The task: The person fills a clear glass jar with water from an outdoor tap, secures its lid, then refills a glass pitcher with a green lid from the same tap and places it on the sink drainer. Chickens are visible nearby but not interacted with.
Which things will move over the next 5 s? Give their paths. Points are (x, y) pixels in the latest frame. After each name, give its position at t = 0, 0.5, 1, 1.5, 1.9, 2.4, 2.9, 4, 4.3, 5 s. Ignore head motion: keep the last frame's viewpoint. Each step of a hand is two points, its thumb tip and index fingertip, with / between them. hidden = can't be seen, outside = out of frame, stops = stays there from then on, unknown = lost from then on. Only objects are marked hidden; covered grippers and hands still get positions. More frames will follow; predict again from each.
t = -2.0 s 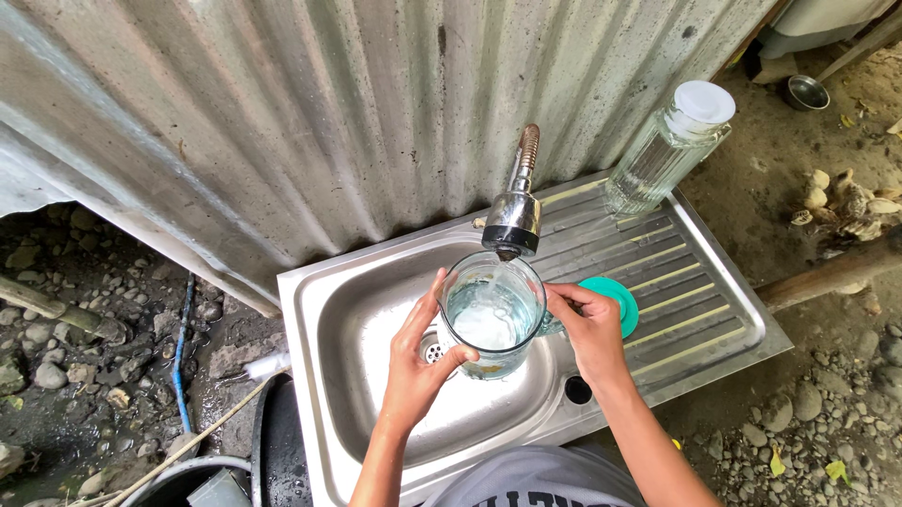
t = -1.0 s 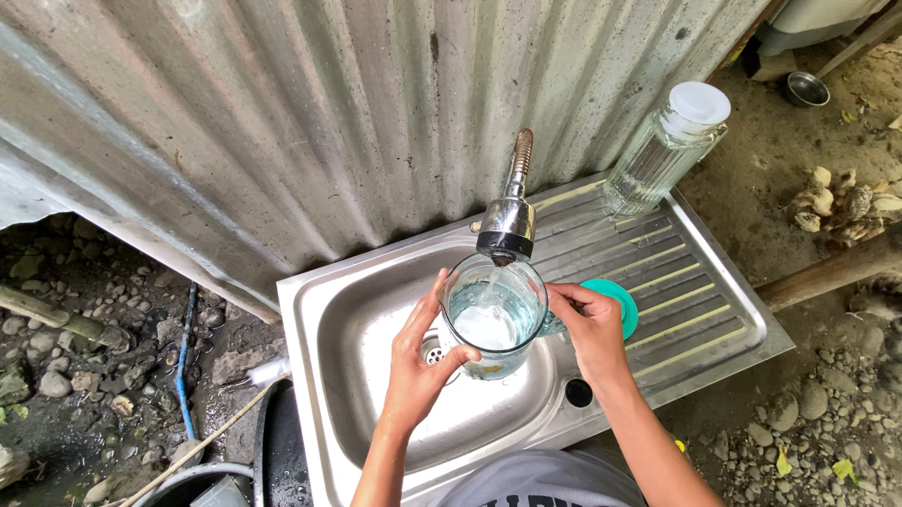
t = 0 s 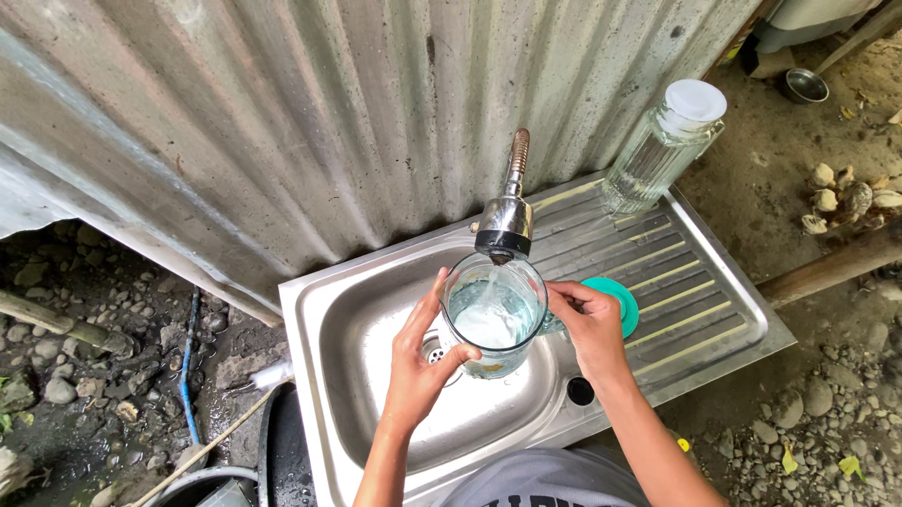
left hand: (489, 355)/(445, 271) (487, 356)/(442, 273) (489, 354)/(442, 270) (496, 353)/(456, 268) (501, 343)/(468, 263) (503, 342)/(467, 261) (498, 346)/(458, 263) (489, 365)/(444, 285) (483, 357)/(444, 274) (484, 347)/(442, 267)

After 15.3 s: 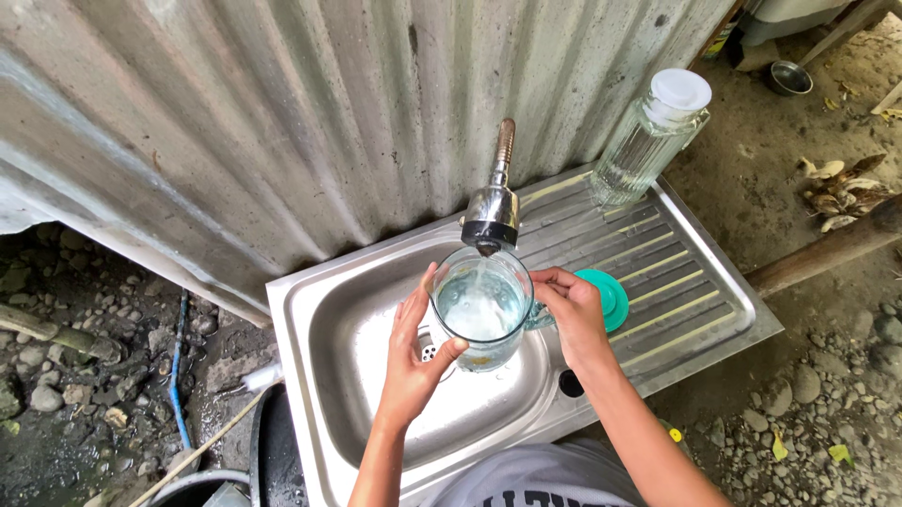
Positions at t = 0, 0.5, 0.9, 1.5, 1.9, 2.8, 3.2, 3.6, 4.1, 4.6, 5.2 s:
left hand: (474, 342)/(435, 270) (469, 338)/(438, 272) (444, 243)/(448, 235) (474, 226)/(465, 230) (457, 227)/(454, 228) (475, 350)/(432, 283) (473, 345)/(431, 275) stops
right hand: (532, 285)/(526, 281) (536, 289)/(535, 283) (547, 290)/(548, 283) (551, 290)/(553, 283) (554, 288)/(555, 281) (545, 292)/(548, 286) (541, 296)/(541, 290) stops

